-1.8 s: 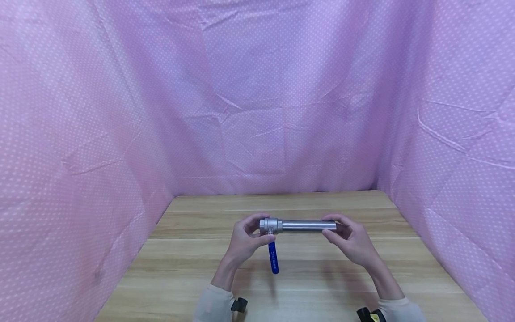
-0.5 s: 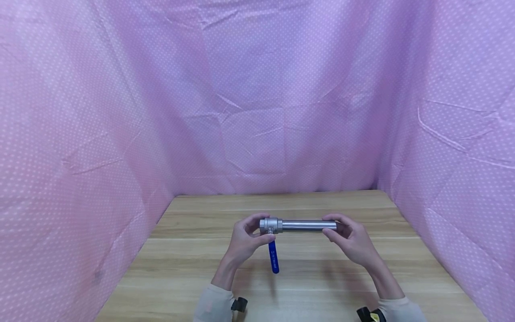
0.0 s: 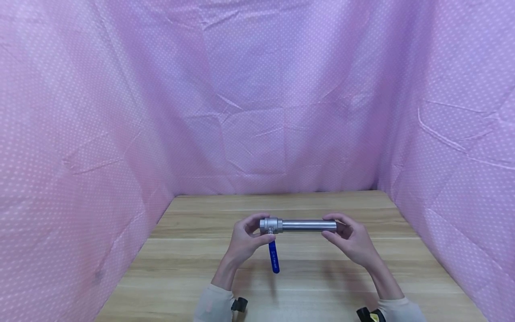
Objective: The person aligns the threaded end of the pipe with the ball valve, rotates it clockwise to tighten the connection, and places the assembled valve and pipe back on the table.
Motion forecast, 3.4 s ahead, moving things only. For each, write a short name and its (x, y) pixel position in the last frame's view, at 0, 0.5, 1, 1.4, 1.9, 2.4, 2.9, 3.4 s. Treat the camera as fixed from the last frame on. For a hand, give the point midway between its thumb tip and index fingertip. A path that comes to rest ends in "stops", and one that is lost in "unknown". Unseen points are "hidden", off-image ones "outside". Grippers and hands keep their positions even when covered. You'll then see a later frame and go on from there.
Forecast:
steel ball valve with blue handle: (271, 225) (273, 227) (274, 228) (275, 230) (273, 232) (275, 238) (276, 243) (276, 246)
threaded steel pipe: (310, 225) (311, 226) (312, 227) (311, 228) (309, 231) (308, 238) (307, 244) (306, 246)
left hand: (271, 229) (272, 230) (274, 231) (274, 232) (273, 236) (275, 242) (276, 248) (277, 250)
right hand: (325, 229) (325, 229) (326, 230) (325, 229) (322, 233) (320, 241) (317, 249) (317, 252)

